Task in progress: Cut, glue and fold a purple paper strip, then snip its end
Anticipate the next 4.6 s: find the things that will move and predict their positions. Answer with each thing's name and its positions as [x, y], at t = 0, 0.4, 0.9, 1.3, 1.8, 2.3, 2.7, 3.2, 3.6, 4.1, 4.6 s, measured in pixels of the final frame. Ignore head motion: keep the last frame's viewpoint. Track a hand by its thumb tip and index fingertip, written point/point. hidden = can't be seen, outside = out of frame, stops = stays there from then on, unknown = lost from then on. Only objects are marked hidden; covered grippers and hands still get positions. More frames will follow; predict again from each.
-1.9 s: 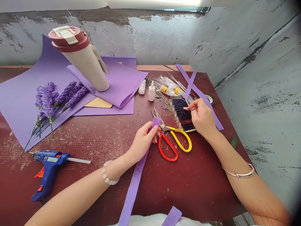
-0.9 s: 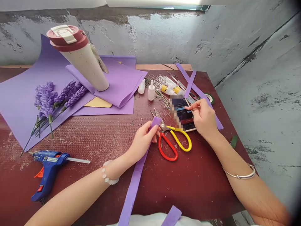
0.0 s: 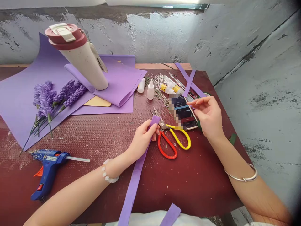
scissors with red and yellow handles: [166, 130] [166, 130] [166, 131] [166, 133] [169, 140] [166, 135] [168, 133] [171, 133] [172, 133] [185, 131] [182, 131]
left hand: [159, 124]/[159, 129] [156, 121]/[156, 127] [155, 122]/[156, 128] [149, 119]/[149, 124] [149, 120]/[149, 127] [151, 120]/[152, 124] [147, 122]/[151, 125] [147, 120]/[148, 126] [148, 119]/[147, 126] [151, 120]/[153, 122] [151, 119]/[150, 127]
right hand: [194, 111]/[200, 106] [169, 135]/[177, 128] [163, 141]/[167, 133] [172, 141]/[174, 135] [173, 146]/[178, 146] [172, 134]/[172, 137] [172, 135]/[170, 131] [165, 140]/[175, 133] [162, 145]/[172, 127] [184, 134]/[191, 138] [186, 132]/[185, 135]

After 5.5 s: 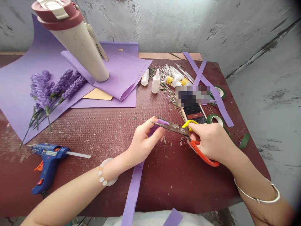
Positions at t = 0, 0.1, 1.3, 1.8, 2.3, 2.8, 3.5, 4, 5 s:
scissors with red and yellow handles: [187, 133] [188, 134] [190, 137] [191, 137] [189, 138] [189, 139] [189, 141] [191, 140] [192, 127]
left hand: [166, 126]/[163, 133] [166, 126]/[164, 133] [165, 125]/[161, 134] [161, 120]/[164, 133] [164, 120]/[165, 133] [163, 121]/[163, 134] [162, 121]/[163, 135] [165, 125]/[164, 132] [162, 118]/[158, 126]
right hand: [195, 135]/[192, 139] [195, 136]/[194, 141] [196, 138]/[203, 143] [187, 150]/[199, 152] [194, 158]/[187, 152] [184, 155]/[194, 153] [185, 155]/[197, 157] [189, 163]/[187, 152] [194, 137]/[196, 136]

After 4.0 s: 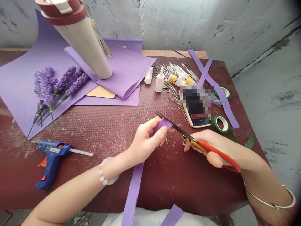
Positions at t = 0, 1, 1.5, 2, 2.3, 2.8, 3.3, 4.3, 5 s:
long purple paper strip: [138, 171] [142, 167] [143, 168] [153, 167] [153, 169] [153, 170] [152, 167] [149, 166] [143, 166]
scissors with red and yellow handles: [194, 141] [195, 127] [193, 128] [192, 133] [191, 137] [190, 144] [202, 128] [199, 128] [198, 133]
left hand: [169, 126]/[168, 133] [166, 118]/[161, 126] [165, 121]/[162, 126] [175, 127]/[160, 140] [175, 136]/[163, 142] [179, 148]/[163, 148] [173, 120]/[169, 126] [171, 120]/[169, 126] [167, 117]/[165, 124]
right hand: [192, 165]/[190, 153] [197, 138]/[200, 137] [202, 133]/[201, 136] [202, 134]/[203, 138] [201, 139]/[201, 142] [198, 142]/[201, 146] [199, 138]/[197, 139] [199, 136]/[199, 137] [201, 140]/[208, 142]

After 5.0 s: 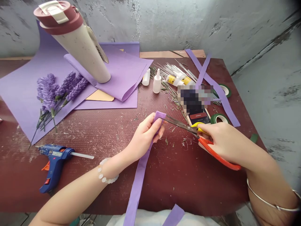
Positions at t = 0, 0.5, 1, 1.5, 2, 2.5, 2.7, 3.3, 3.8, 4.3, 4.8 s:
long purple paper strip: [141, 168] [140, 169] [140, 170] [139, 171] [140, 172] [140, 172] [140, 171] [139, 171] [139, 171] [143, 164] [145, 182]
scissors with red and yellow handles: [197, 133] [192, 134] [192, 135] [193, 136] [194, 140] [193, 137] [192, 137] [192, 141] [193, 141] [197, 124] [192, 123]
left hand: [164, 118]/[163, 125] [167, 124]/[165, 133] [168, 125]/[168, 132] [168, 126]/[168, 131] [164, 124]/[170, 135] [164, 122]/[169, 133] [165, 121]/[168, 135] [167, 123]/[170, 137] [166, 122]/[169, 136] [148, 109]/[152, 117] [182, 143]/[176, 143]
right hand: [201, 140]/[207, 142] [195, 139]/[203, 142] [192, 141]/[199, 143] [194, 139]/[202, 143] [194, 150]/[204, 151] [187, 147]/[200, 149] [186, 149]/[193, 150] [189, 160]/[194, 155] [187, 159]/[198, 155] [219, 131]/[199, 147] [185, 133]/[189, 141]

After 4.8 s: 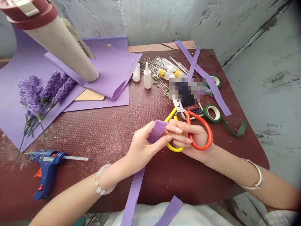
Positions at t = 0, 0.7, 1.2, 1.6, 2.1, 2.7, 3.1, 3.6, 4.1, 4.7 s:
long purple paper strip: [138, 177] [136, 180] [136, 179] [129, 181] [131, 178] [138, 169] [139, 165] [139, 166] [132, 166] [133, 167]
scissors with red and yellow handles: [182, 114] [177, 113] [178, 113] [179, 115] [175, 119] [179, 115] [183, 110] [183, 109] [182, 117] [185, 121]
left hand: [173, 136]/[168, 136] [176, 136]/[171, 138] [176, 138]/[170, 141] [169, 136]/[171, 132] [164, 135]/[174, 135] [160, 123]/[166, 125] [158, 118]/[157, 127] [162, 120]/[158, 120] [150, 112]/[152, 121] [148, 113]/[151, 124]
right hand: [175, 125]/[181, 133] [172, 128]/[178, 136] [172, 127]/[177, 136] [171, 129]/[175, 137] [170, 131]/[174, 140] [171, 131]/[176, 135] [170, 134]/[182, 133] [181, 118]/[180, 131] [181, 125]/[193, 124] [193, 123]/[195, 126]

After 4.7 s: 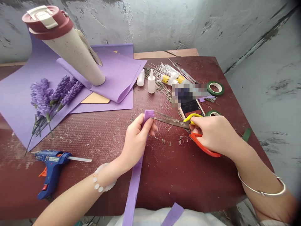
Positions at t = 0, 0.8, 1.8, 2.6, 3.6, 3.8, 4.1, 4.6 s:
long purple paper strip: [136, 171] [136, 173] [134, 173] [135, 172] [132, 176] [131, 177] [131, 177] [132, 175]
scissors with red and yellow handles: [188, 127] [184, 130] [184, 132] [186, 133] [189, 138] [187, 138] [185, 140] [185, 141]
left hand: [153, 118]/[154, 128] [161, 125]/[160, 133] [161, 125]/[158, 134] [161, 126]/[156, 137] [160, 123]/[165, 138] [162, 125]/[168, 140] [160, 124]/[167, 138] [160, 121]/[168, 138]
right hand: [196, 129]/[198, 132] [190, 134]/[195, 137] [191, 134]/[191, 138] [188, 134]/[198, 137] [190, 163]/[196, 148] [201, 162]/[194, 148] [192, 158]/[193, 152] [181, 157]/[191, 154]

